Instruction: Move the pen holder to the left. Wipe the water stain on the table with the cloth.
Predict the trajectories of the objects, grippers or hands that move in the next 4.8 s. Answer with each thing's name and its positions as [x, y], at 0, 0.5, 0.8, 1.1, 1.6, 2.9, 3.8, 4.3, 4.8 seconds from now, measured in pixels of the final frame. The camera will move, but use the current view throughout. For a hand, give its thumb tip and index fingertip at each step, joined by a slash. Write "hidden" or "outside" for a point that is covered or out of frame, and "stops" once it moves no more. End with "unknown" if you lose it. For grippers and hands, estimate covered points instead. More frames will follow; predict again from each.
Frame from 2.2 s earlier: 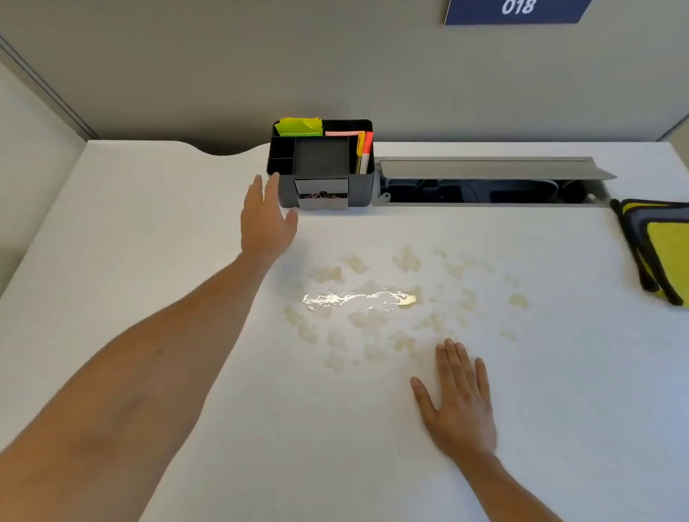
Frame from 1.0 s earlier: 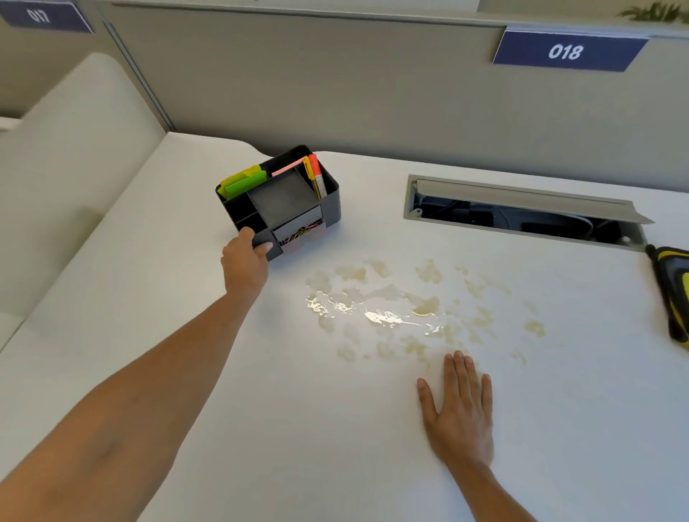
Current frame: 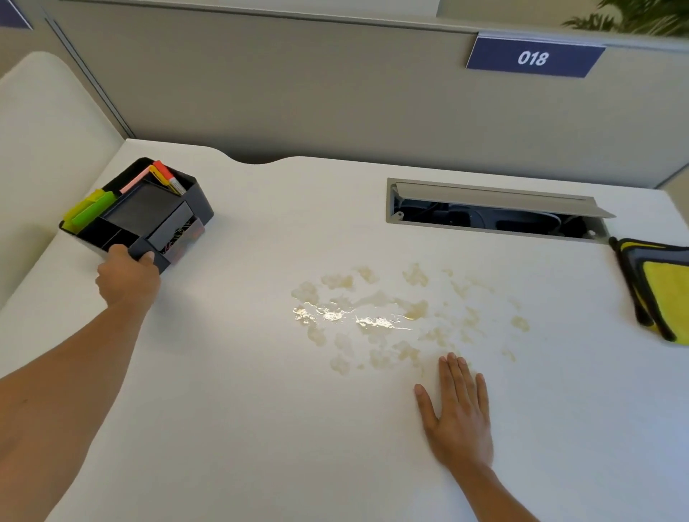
yellow and grey cloth: [658, 288] [658, 288] [658, 288] [658, 288] [658, 288] [567, 324] [522, 337] [472, 291] [422, 284]
left hand: [149, 256]/[128, 262] [223, 283]/[180, 261] [366, 364]/[352, 344] [428, 415]/[435, 388] [443, 416]/[427, 382] [443, 416]/[429, 379] [329, 393]/[296, 366] stops
right hand: [422, 388]/[445, 359] [422, 387]/[445, 358] [424, 387]/[446, 358] [435, 393]/[445, 363] [577, 363]/[602, 340] [538, 345]/[533, 336] [478, 343]/[522, 318] [431, 294]/[467, 272] [389, 302]/[397, 270]

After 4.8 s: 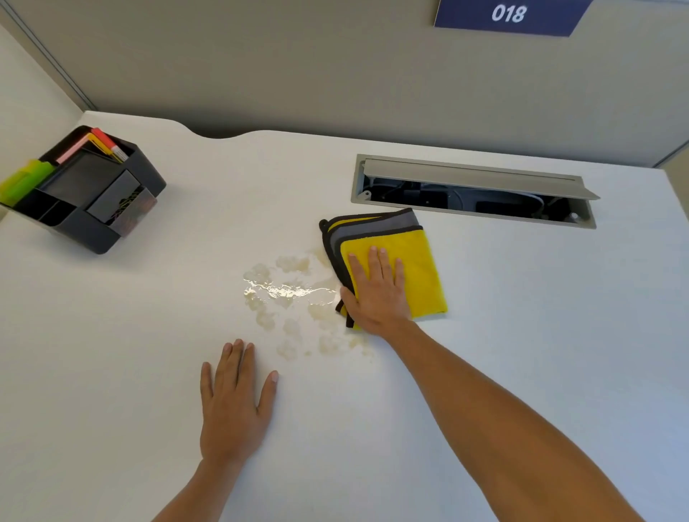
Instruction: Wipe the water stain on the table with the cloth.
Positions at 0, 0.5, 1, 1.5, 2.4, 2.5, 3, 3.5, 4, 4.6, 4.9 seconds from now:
yellow and grey cloth: [385, 268] [405, 257] [295, 267] [338, 304] [415, 371] [411, 367] [353, 292] [281, 283] [275, 361] [432, 378] [474, 351]
left hand: [270, 377]/[247, 350] [270, 377]/[247, 350] [268, 375]/[247, 350] [265, 375]/[247, 350] [238, 370]/[229, 347] [240, 369]/[231, 344] [240, 369]/[232, 344] [235, 367]/[231, 346] [236, 370]/[223, 349] [243, 373]/[235, 349] [244, 369]/[232, 350]
right hand: [344, 286]/[356, 254] [373, 267]/[379, 240] [275, 296]/[266, 266] [318, 331]/[309, 295] [361, 382]/[386, 344] [357, 379]/[383, 341] [307, 308]/[326, 271] [254, 316]/[251, 282] [262, 406]/[247, 368] [399, 407]/[396, 361] [429, 351]/[450, 317]

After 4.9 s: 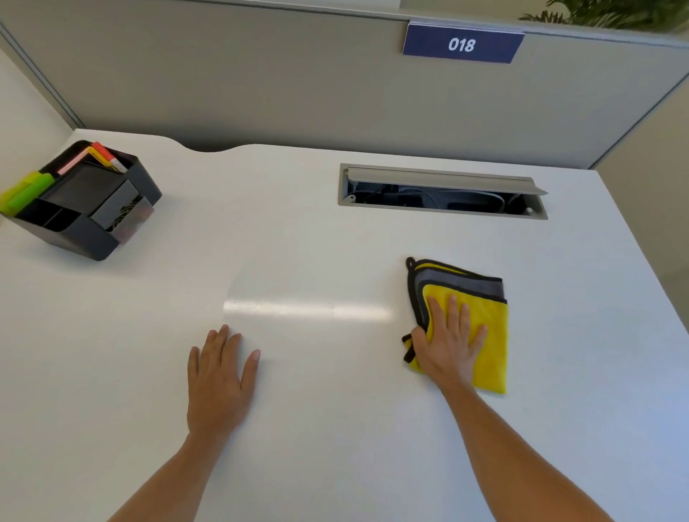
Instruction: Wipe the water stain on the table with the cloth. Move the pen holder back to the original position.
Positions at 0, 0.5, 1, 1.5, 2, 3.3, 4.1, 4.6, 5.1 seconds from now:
black pen holder: [82, 198] [82, 198] [82, 198] [82, 198] [82, 198] [82, 198] [102, 191] [228, 162] [284, 168]
yellow and grey cloth: [458, 325] [396, 261] [290, 251] [387, 261] [500, 302] [302, 307] stops
left hand: [252, 355]/[237, 342] [252, 354]/[238, 343] [251, 353]/[236, 343] [252, 356]/[238, 342] [254, 354]/[239, 341] [127, 255]/[86, 233] [105, 229]/[99, 233] [199, 193]/[190, 193] [244, 184]/[242, 178]
right hand: [419, 329]/[435, 299] [358, 266]/[377, 241] [260, 274]/[268, 245] [360, 282]/[363, 252] [462, 308]/[474, 279] [263, 330]/[284, 288] [269, 320]/[291, 287] stops

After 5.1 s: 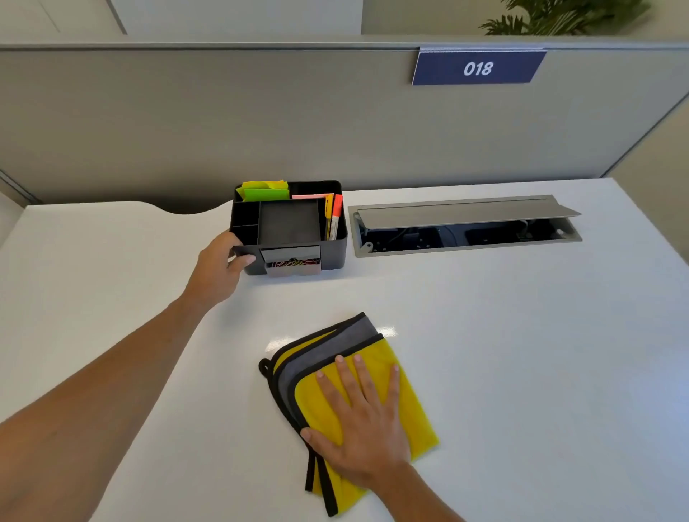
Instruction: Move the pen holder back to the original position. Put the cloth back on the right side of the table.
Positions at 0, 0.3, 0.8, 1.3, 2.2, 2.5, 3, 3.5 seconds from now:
black pen holder: [290, 227] [303, 218] stops
yellow and grey cloth: [349, 409] [349, 409] [349, 409] [357, 412] [587, 402] [576, 399] outside [663, 287]
left hand: [248, 256]/[244, 248] [264, 245]/[258, 238] [267, 274]/[242, 240] [288, 404]/[274, 386] [527, 436]/[501, 414] [523, 434]/[487, 410] stops
right hand: [306, 427]/[322, 375] [306, 427]/[321, 373] [309, 424]/[323, 373] [311, 439]/[328, 376] [598, 393]/[617, 366] [607, 386]/[609, 377] outside [685, 288]/outside

